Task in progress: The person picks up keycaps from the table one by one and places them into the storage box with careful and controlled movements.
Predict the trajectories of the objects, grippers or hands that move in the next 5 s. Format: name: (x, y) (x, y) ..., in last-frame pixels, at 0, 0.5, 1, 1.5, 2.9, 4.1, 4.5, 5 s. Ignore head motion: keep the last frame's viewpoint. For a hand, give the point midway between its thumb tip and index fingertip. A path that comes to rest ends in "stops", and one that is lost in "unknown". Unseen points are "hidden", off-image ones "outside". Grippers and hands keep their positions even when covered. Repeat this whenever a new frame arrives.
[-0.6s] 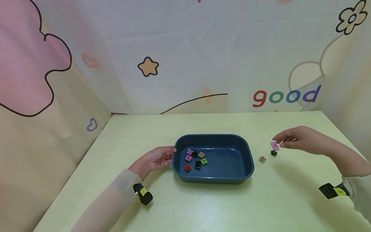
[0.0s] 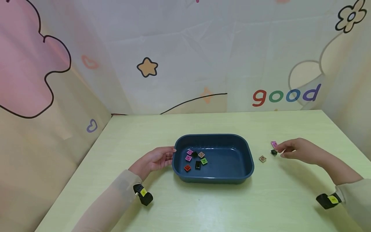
black keycap: (274, 152) (274, 152) (273, 152) (273, 152) (273, 135) (241, 119) (224, 120) (209, 132)
right hand: (274, 151) (274, 150) (271, 150) (270, 150) (270, 135) (239, 121) (224, 121) (210, 132)

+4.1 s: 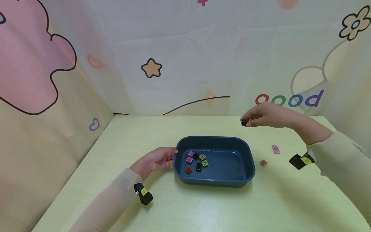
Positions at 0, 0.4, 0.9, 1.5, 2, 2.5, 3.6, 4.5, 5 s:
black keycap: (243, 122) (226, 122) (211, 134) (202, 145) (198, 152) (197, 156) (197, 159) stops
right hand: (241, 124) (226, 124) (212, 134) (203, 144) (199, 148) (198, 151) (197, 155) (197, 150) (206, 137)

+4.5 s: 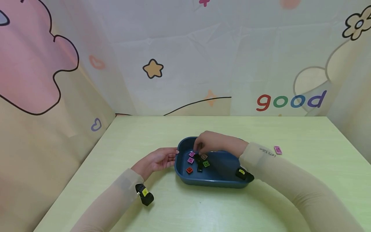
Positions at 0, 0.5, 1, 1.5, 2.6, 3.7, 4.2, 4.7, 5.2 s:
tan square keycap: hidden hidden (265, 164) (265, 164) (265, 164) (269, 151) (262, 139) (248, 133) (226, 137)
right hand: (198, 150) (208, 137) (234, 134) (256, 147) (262, 162) (264, 150) (257, 140) (244, 134) (224, 137)

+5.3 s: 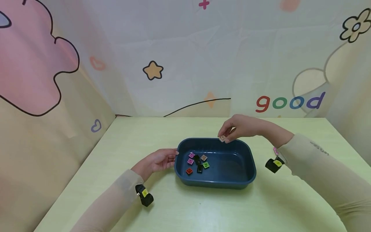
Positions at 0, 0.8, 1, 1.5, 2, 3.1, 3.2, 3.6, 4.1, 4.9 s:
tan square keycap: (223, 139) (204, 156) (203, 158) stops
right hand: (221, 139) (205, 155) (204, 157) (203, 159) (202, 158) (205, 142) (208, 140) (229, 136) (258, 138) (278, 146)

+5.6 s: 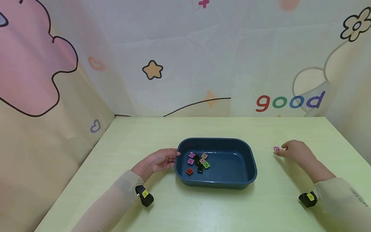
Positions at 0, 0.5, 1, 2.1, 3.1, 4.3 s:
wide pink keycap: (277, 150) (277, 150) hidden (267, 125) (245, 113) (212, 143)

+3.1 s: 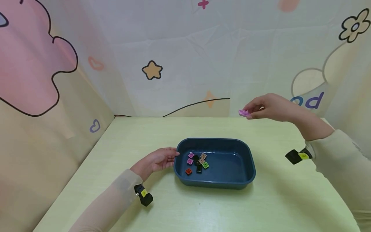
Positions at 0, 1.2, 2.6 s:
wide pink keycap: (244, 113) (211, 143) (208, 153)
right hand: (243, 116) (212, 142) (209, 151)

